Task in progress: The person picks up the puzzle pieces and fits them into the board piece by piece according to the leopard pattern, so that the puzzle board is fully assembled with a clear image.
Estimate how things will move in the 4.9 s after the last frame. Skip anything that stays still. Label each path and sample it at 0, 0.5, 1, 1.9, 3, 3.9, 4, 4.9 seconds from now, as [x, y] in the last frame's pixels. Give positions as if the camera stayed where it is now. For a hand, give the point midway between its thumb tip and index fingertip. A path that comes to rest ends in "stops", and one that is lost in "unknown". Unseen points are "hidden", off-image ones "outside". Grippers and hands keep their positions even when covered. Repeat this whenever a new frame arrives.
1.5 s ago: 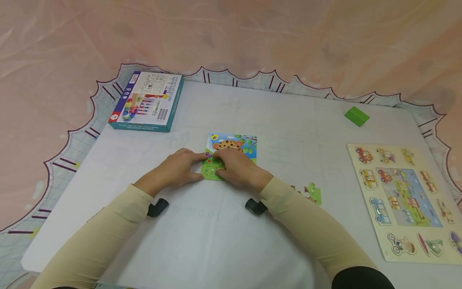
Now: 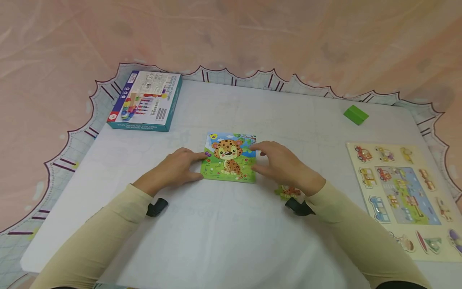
leopard body puzzle piece: [288, 192] [288, 192] [287, 192] [285, 183] [281, 179] [265, 174] [263, 174] [244, 172]
right hand: [246, 159] [274, 171] [282, 179] [285, 182] [282, 179] [267, 175] [265, 175] [245, 172]

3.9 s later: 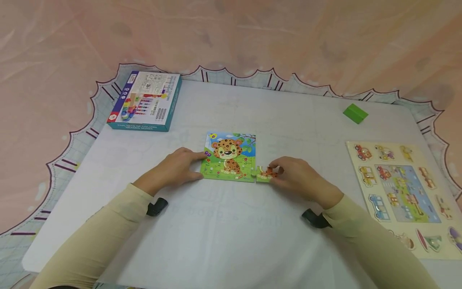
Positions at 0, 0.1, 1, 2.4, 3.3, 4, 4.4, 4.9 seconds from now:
leopard body puzzle piece: [264, 173] [263, 173] [243, 171] [231, 166] [231, 167] stops
right hand: [266, 175] [264, 174] [245, 171] [230, 168] [227, 168] [246, 166] [266, 171] [288, 180]

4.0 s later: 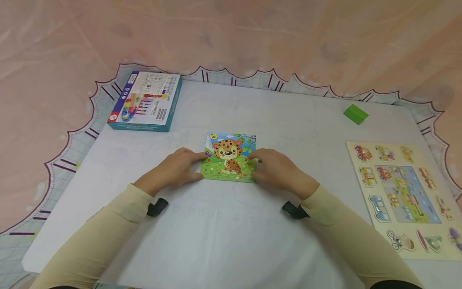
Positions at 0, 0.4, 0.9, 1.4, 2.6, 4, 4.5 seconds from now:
green puzzle piece with leopard tail: hidden hidden hidden [313, 189] [312, 190] [298, 181] [289, 178]
right hand: [246, 167] [266, 171] [288, 180] [301, 188] [307, 190] [294, 181] [285, 177]

